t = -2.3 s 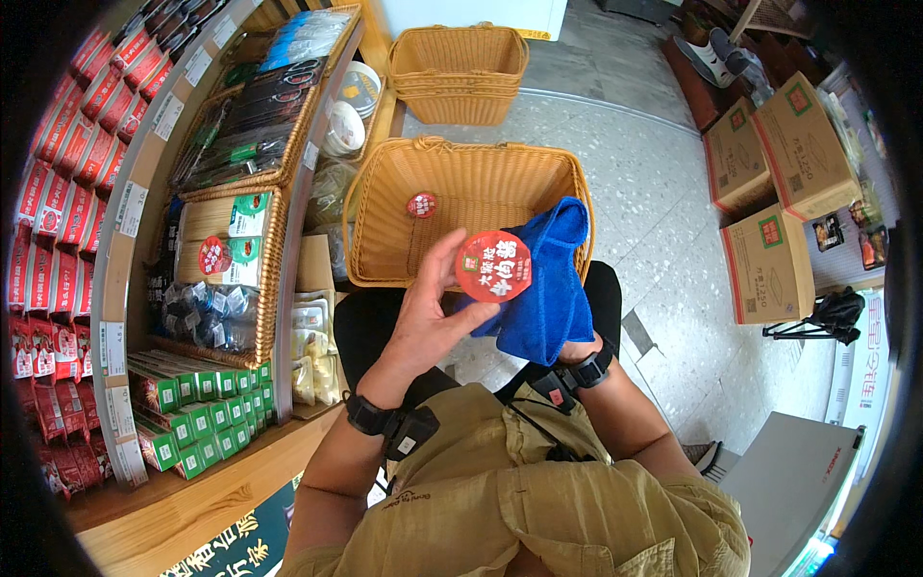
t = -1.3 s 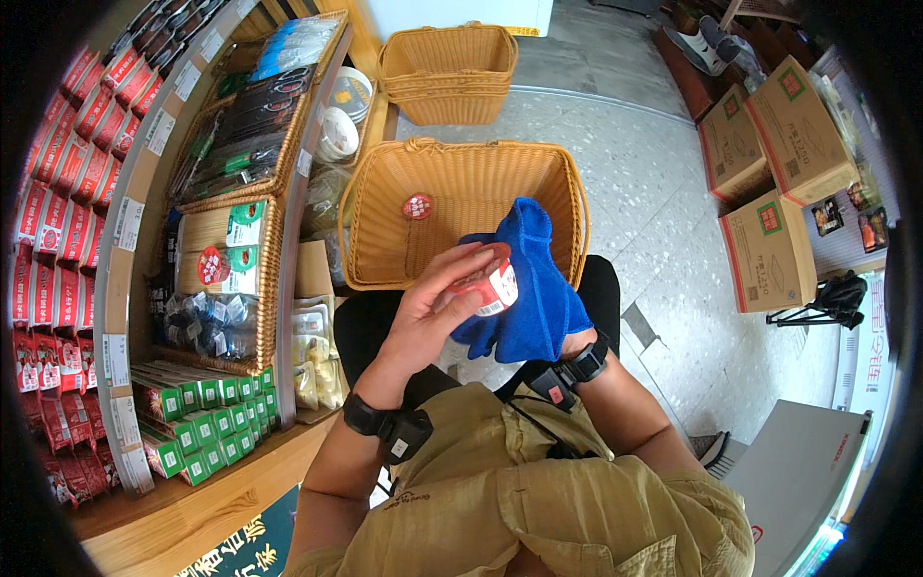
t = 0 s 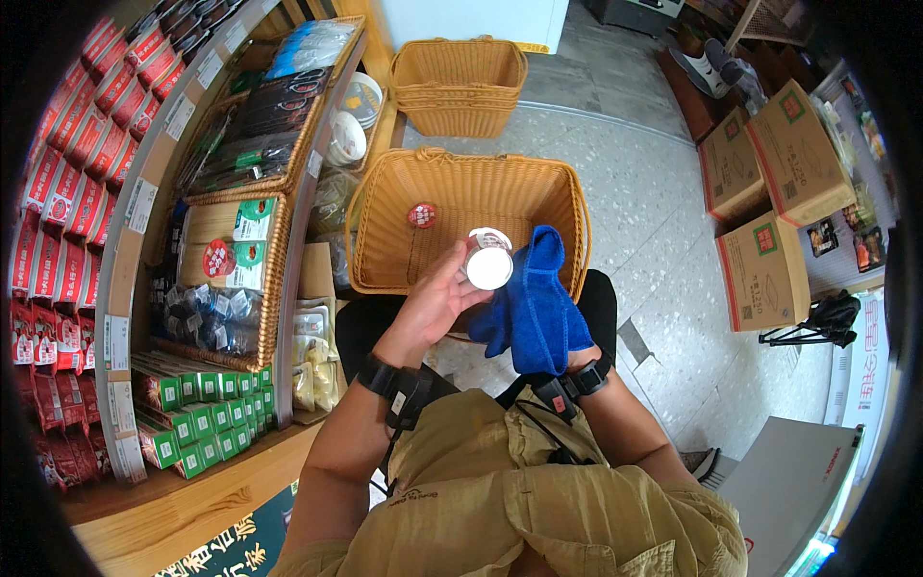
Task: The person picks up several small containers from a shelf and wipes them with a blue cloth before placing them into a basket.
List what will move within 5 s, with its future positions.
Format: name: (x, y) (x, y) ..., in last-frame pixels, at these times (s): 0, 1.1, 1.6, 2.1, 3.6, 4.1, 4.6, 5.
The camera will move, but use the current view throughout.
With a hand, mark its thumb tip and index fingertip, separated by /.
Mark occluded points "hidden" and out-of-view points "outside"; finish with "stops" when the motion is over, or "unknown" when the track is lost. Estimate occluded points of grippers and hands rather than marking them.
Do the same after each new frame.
blue cloth: (535, 306) (530, 316) (533, 313) (553, 304) (554, 278) (551, 276) (537, 312) (549, 318)
small red sauce cup: (487, 261) (482, 263) (461, 256) (444, 251) (421, 224) (422, 219) stops
right hand: (532, 268)/(500, 287) (545, 263)/(495, 299) (500, 312)/(501, 308) (545, 268)/(525, 283) (561, 244)/(541, 260) (536, 240)/(538, 245) (514, 287)/(520, 277) (547, 268)/(534, 283)

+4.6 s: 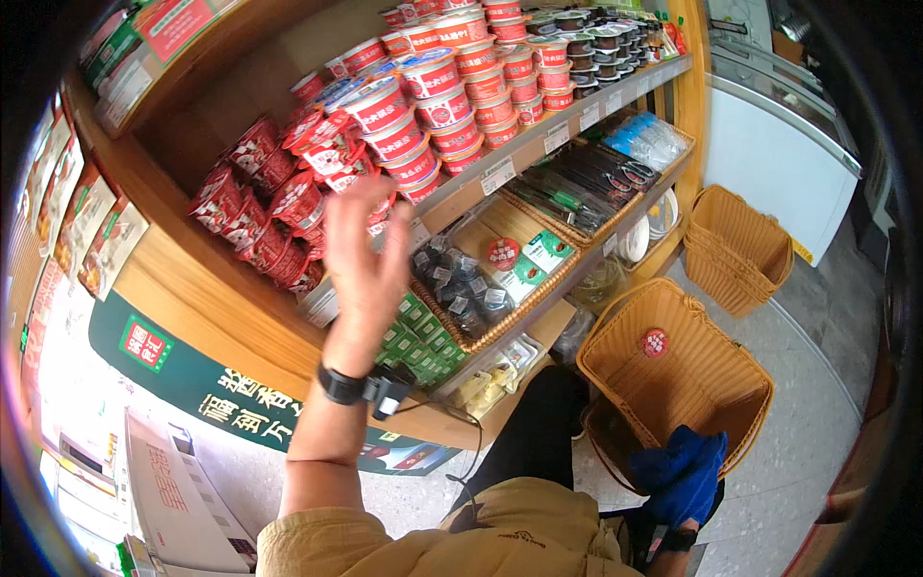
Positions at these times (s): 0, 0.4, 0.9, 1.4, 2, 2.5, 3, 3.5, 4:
blue cloth: (681, 473) (682, 484) (683, 478) (684, 483) (696, 445) (698, 453) (694, 451) (682, 456) (673, 468)
small red sauce cup: (216, 196) (216, 196) (216, 179) (216, 169) (686, 396) (685, 434) (676, 417) (681, 406) (672, 416)
left hand: (403, 206)/(391, 188) (322, 162)/(282, 127) (232, 191)/(223, 183) (205, 188)/(204, 175) (666, 400)/(674, 391) (666, 437)/(675, 429) (665, 412)/(663, 414) (661, 418)/(659, 413) (661, 439)/(678, 395)
right hand: (683, 445)/(690, 442) (710, 448)/(694, 452) (716, 441)/(697, 457) (721, 443)/(702, 452) (731, 415)/(702, 393) (693, 429)/(696, 404) (695, 429)/(689, 413) (654, 429)/(658, 410) (682, 442)/(683, 420)

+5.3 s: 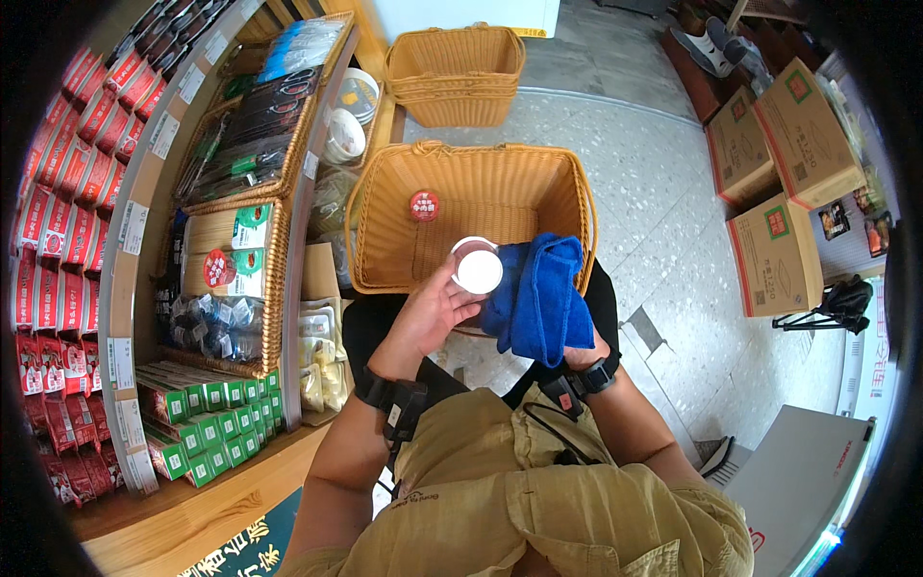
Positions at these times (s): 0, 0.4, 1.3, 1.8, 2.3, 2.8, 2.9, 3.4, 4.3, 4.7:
blue cloth: (539, 297) (543, 295) (529, 288) (533, 275) (542, 272) (547, 285) (548, 288) (552, 296) (533, 310) (533, 313)
small red sauce cup: (476, 267) (475, 270) (468, 266) (442, 234) (459, 210) (457, 212) (457, 212) (451, 205) stops
left hand: (447, 255)/(474, 262) (449, 255)/(476, 255) (440, 255)/(464, 255) (433, 226)/(439, 231) (457, 220)/(448, 218) (454, 230)/(459, 216) (453, 231)/(460, 217) (458, 222)/(457, 209) unknown
right hand: (544, 273)/(519, 257) (539, 269)/(516, 253) (532, 268)/(509, 252) (513, 270)/(510, 263) (535, 258)/(525, 264) (565, 265)/(549, 261) (567, 267)/(550, 264) (578, 267)/(553, 268) (499, 309)/(501, 285) (493, 318)/(497, 292)

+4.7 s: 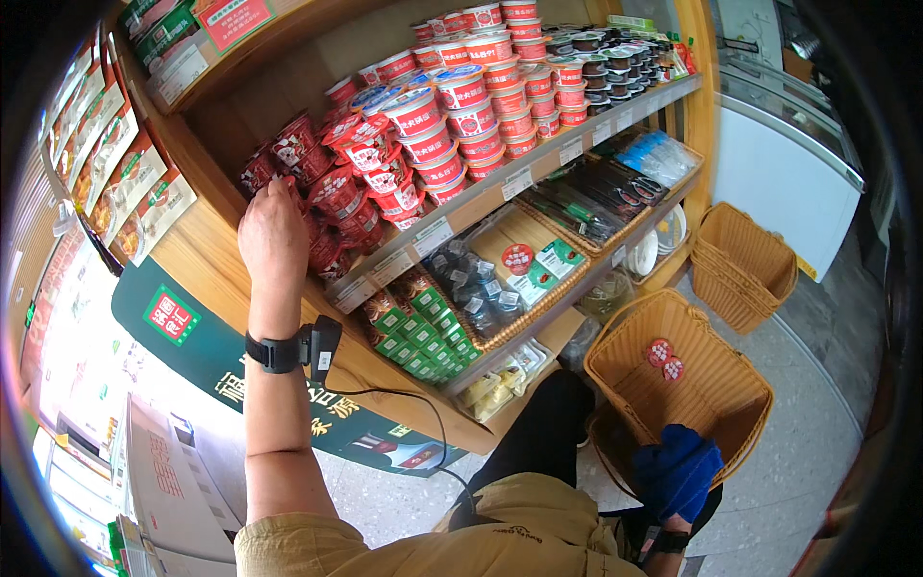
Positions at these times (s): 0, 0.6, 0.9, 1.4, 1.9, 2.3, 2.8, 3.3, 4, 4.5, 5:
blue cloth: (676, 470) (681, 462) (679, 438) (700, 438) (709, 448) (699, 457) (671, 457) (683, 455) (686, 459) stops
small red sauce cup: (286, 193) (323, 179) (649, 354) (686, 418) (696, 439) (683, 446) (671, 417) (669, 432) (675, 435) (679, 428) (674, 442)
left hand: (287, 200)/(281, 191) (300, 211)/(302, 199) (614, 374)/(633, 365) (679, 444)/(684, 427) (683, 445)/(691, 432) (671, 460)/(695, 418) (676, 411)/(675, 397) (676, 423)/(674, 416) (680, 443)/(694, 409) (670, 450)/(697, 400) (664, 463)/(693, 417)
right hand: (654, 453)/(670, 440) (685, 438)/(691, 421) (725, 418)/(690, 396) (689, 420)/(690, 402) (699, 430)/(704, 414) (677, 442)/(687, 417) (656, 436)/(685, 411) (702, 444)/(678, 422) (682, 449)/(683, 430) (673, 447)/(692, 427) (691, 442)/(692, 434)

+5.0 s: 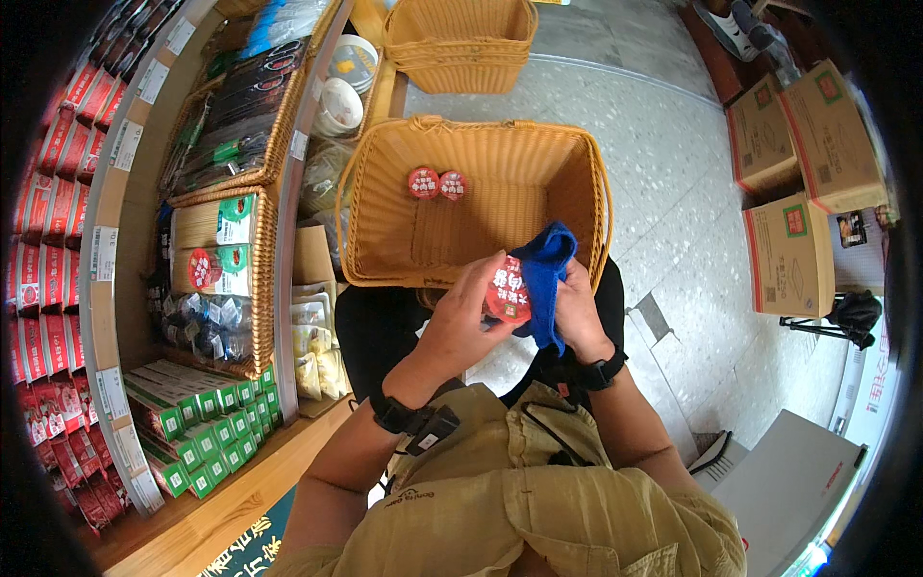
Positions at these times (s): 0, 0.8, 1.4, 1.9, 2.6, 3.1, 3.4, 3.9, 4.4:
blue cloth: (545, 281) (549, 282) (546, 286) (554, 295) (513, 309) (528, 300) (536, 296) (534, 300) (527, 292)
small red sauce cup: (508, 290) (449, 189) (455, 195) (455, 185) stops
small red sauce cup: hidden hidden hidden hidden hidden hidden (60, 470) (88, 521) (485, 278)
left hand: (517, 322)/(504, 253) (451, 214)/(443, 171) (454, 211)/(449, 175) (458, 199)/(450, 165) (124, 346)/(100, 333) unknown
right hand: (530, 268)/(525, 258) (566, 265)/(560, 253) (563, 274)/(557, 260) (580, 279)/(562, 272) (563, 255)/(523, 251) (566, 251)/(522, 250) (569, 252)/(534, 249) (567, 255)/(524, 251) (524, 265)/(485, 240)

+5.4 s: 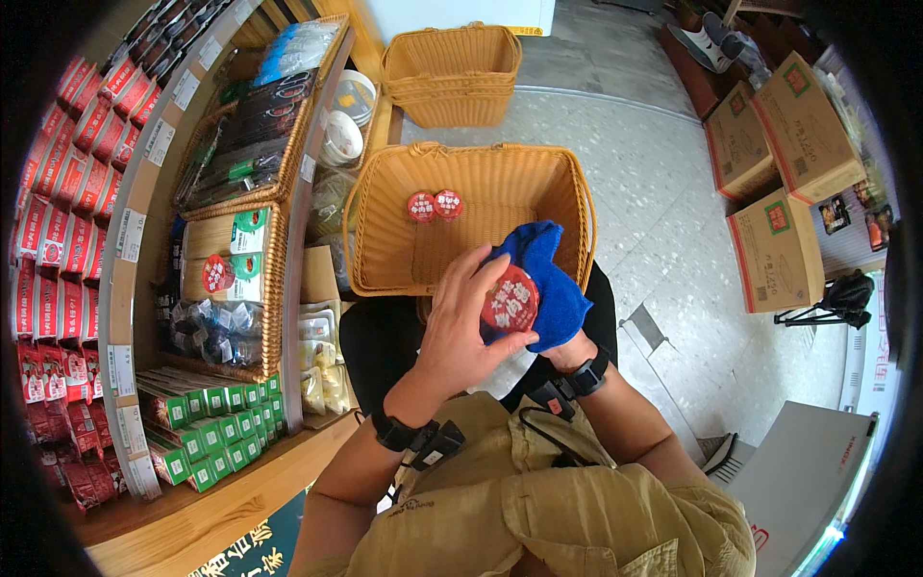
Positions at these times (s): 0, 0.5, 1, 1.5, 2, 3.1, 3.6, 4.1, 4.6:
blue cloth: (548, 286) (527, 300) (522, 297) (496, 290) (526, 288) (552, 285) (543, 269) (512, 300) (523, 293)
small red sauce cup: (509, 300) (481, 287) (457, 277) (479, 282) (458, 262) (420, 219) stops
left hand: (524, 322)/(504, 259) (515, 309)/(474, 253) (455, 272)/(426, 243) (458, 272)/(490, 264) (453, 257)/(457, 246) (430, 214)/(424, 213) (379, 222)/(380, 211) (88, 420)/(65, 408) (62, 456)/(57, 456)
right hand: (506, 295)/(501, 256) (510, 304)/(496, 270) (515, 278)/(502, 262) (486, 293)/(499, 252) (534, 265)/(532, 250) (564, 269)/(560, 261) (563, 276)/(563, 251) (507, 290)/(514, 247) (528, 262)/(521, 252)

